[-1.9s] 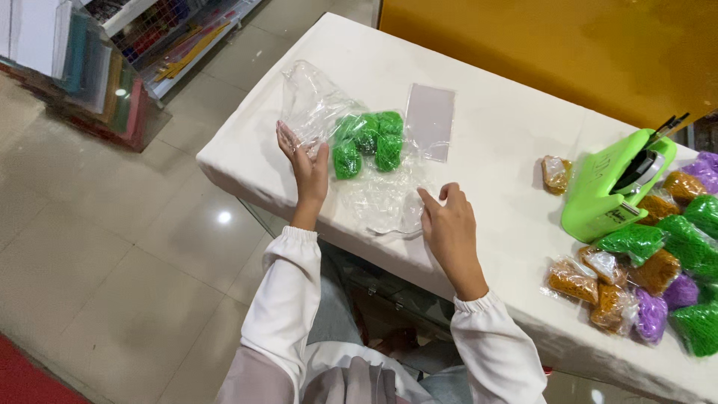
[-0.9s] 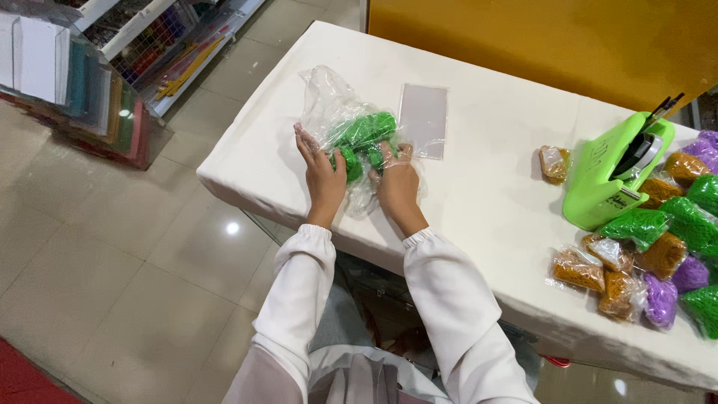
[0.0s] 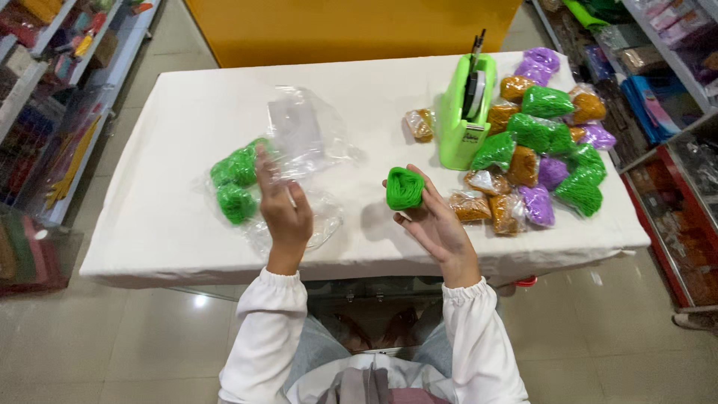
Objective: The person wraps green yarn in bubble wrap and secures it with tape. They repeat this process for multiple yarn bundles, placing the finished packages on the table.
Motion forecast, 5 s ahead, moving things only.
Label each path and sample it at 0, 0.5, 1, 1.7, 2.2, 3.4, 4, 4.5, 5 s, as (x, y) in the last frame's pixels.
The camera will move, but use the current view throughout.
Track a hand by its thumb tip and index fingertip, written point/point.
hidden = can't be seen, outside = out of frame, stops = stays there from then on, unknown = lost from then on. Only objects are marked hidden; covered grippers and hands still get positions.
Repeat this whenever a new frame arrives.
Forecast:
green yarn bundle: (404, 189) (419, 195) (415, 169) (398, 192) (378, 209) (357, 168) (355, 176) (348, 165) (339, 168)
narrow clear plastic bag: (309, 137) (420, 175) (437, 213) (421, 236) (411, 247) (379, 201) (396, 209) (397, 210) (412, 193)
left hand: (291, 183)/(266, 153) (390, 198)/(402, 182) (434, 305)/(436, 277) (390, 244)/(367, 196) (389, 232)/(366, 199) (359, 178)/(351, 166) (400, 194)/(395, 163) (374, 184)/(375, 161) (375, 196)/(371, 166)
right hand: (422, 191)/(408, 166) (416, 200)/(426, 174) (434, 172)/(434, 161) (389, 203)/(411, 177) (374, 219)/(385, 195) (427, 251)/(389, 225) (420, 242)/(406, 233) (452, 245)/(450, 235) (370, 192)/(361, 168)

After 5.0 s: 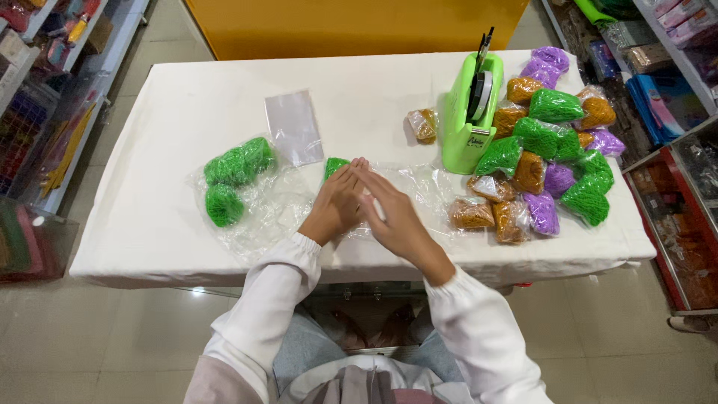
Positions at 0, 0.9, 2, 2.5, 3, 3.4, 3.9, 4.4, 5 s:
green yarn bundle: (335, 169) (309, 164) (335, 218) (333, 218) (320, 211) (309, 205) hidden hidden hidden
narrow clear plastic bag: (411, 198) (360, 197) (388, 226) (380, 218) (403, 220) (403, 222) (348, 215) (385, 220) (367, 219)
left hand: (372, 198)/(368, 167) (341, 193)/(341, 165) (327, 229)/(331, 232) (325, 205)/(323, 221) (335, 209)/(330, 183) (355, 210)/(351, 185) (332, 199)/(332, 175) stops
right hand: (366, 198)/(358, 172) (372, 197)/(391, 161) (449, 232)/(445, 235) (425, 210)/(427, 185) (332, 218)/(333, 201) (341, 223)/(347, 204) (355, 219)/(362, 191) (332, 237)/(327, 204) (405, 243)/(409, 211)

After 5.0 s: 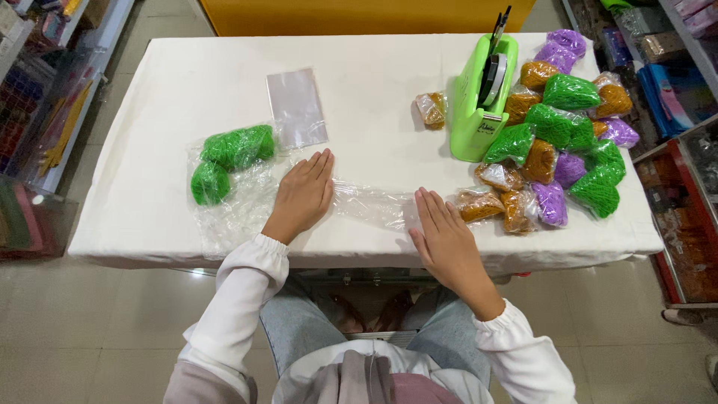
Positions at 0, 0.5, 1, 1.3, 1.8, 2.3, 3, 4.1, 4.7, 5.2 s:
green yarn bundle: hidden hidden (319, 174) (354, 186) (348, 184) (353, 186) (354, 185) (354, 185) (356, 185) (362, 193)
narrow clear plastic bag: (370, 203) (382, 204) (349, 186) (386, 188) (417, 180) (419, 192) (417, 194) (414, 194) (413, 197) (399, 214)
left hand: (331, 181)/(334, 156) (326, 184)/(320, 142) (296, 165)/(286, 136) (359, 176)/(360, 167) (345, 177)/(344, 170) (351, 181)/(348, 173) (353, 180)/(351, 172) (354, 182)/(353, 173) (357, 183)/(355, 175) (365, 188)/(364, 185)
right hand: (410, 228)/(414, 196) (328, 189)/(335, 173) (334, 176)/(341, 177) (373, 188)/(382, 184) (539, 161)/(535, 159) (502, 90)/(492, 101) (488, 130)/(488, 137) (487, 133)/(489, 133) (478, 146)/(477, 152) (362, 183)/(377, 199)

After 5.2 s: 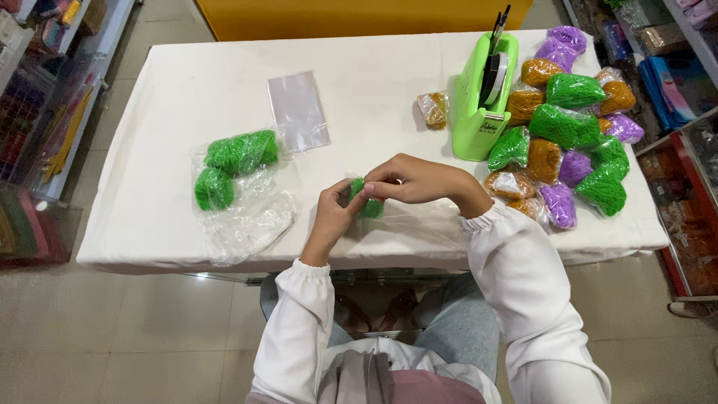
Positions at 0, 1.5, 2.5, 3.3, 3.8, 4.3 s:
green yarn bundle: (366, 198) (372, 205) (372, 210) (388, 163) hidden hidden
narrow clear plastic bag: (404, 218) (414, 228) (410, 236) (398, 227) (393, 243) (394, 213)
left hand: (369, 192)/(367, 188) (383, 213)/(376, 195) (375, 221)/(366, 192) (400, 168)/(393, 153) (426, 173)/(442, 164) (425, 157)/(441, 147)
right hand: (366, 188)/(382, 204) (380, 195)/(399, 188) (370, 203)/(386, 215) (399, 210)/(372, 207) (391, 241)/(371, 224) (385, 267)/(368, 252)

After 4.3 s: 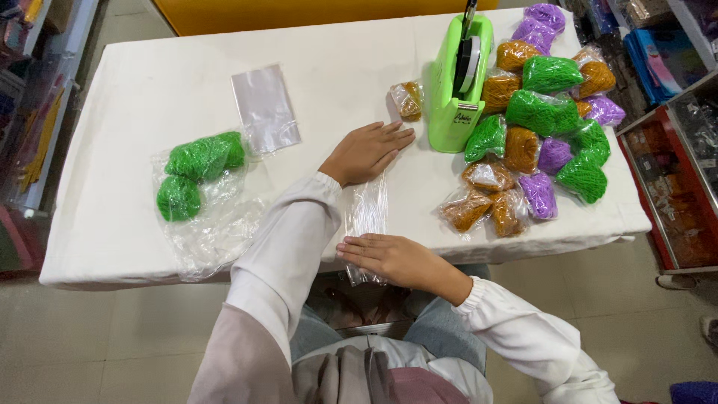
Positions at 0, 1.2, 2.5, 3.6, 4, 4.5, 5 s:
green yarn bundle: hidden (350, 156) (350, 167) (360, 195) (362, 200) (364, 201) (361, 217)
narrow clear plastic bag: (367, 213) (357, 190) (355, 194) (360, 218) (362, 213) (363, 211) (361, 223)
left hand: (397, 152)/(414, 140) (354, 220)/(346, 221) (355, 229)/(354, 228) (352, 262)/(356, 256) (352, 245)/(347, 244) (351, 245)/(347, 238) (351, 244)/(344, 234)
right hand: (358, 271)/(341, 256) (351, 185)/(354, 181) (377, 230)/(372, 229) (380, 263)/(372, 255) (380, 243)/(379, 243) (372, 260)/(365, 247) (378, 243)/(380, 243)

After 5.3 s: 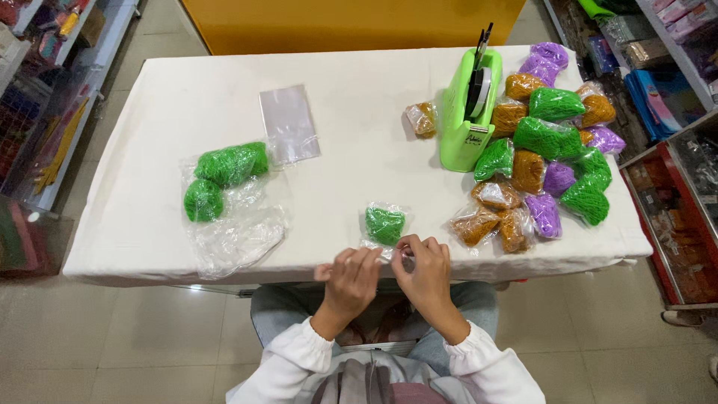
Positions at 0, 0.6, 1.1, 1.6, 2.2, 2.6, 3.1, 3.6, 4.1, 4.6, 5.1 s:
green yarn bundle: (385, 224) (392, 216) (394, 226) (391, 219) (394, 220) (395, 220) (396, 220) (395, 233) (390, 241) (386, 241) (379, 221)
left hand: (376, 261)/(378, 249) (374, 260)/(383, 239) (369, 265)/(377, 241) (367, 264)/(371, 241) (368, 262)/(378, 246) (366, 237)/(362, 235) (381, 252)/(385, 245) (373, 270)/(381, 255) (390, 253)/(385, 257) (388, 243)/(379, 249) (385, 232)/(373, 211)
right hand: (396, 252)/(399, 251) (396, 260)/(393, 252) (387, 259)/(395, 264) (379, 241)/(380, 233) (385, 253)/(378, 244) (388, 254)/(381, 242) (387, 255)/(386, 241) (389, 260)/(387, 257) (399, 249)/(399, 251) (397, 236)/(403, 240) (392, 227)/(402, 222)

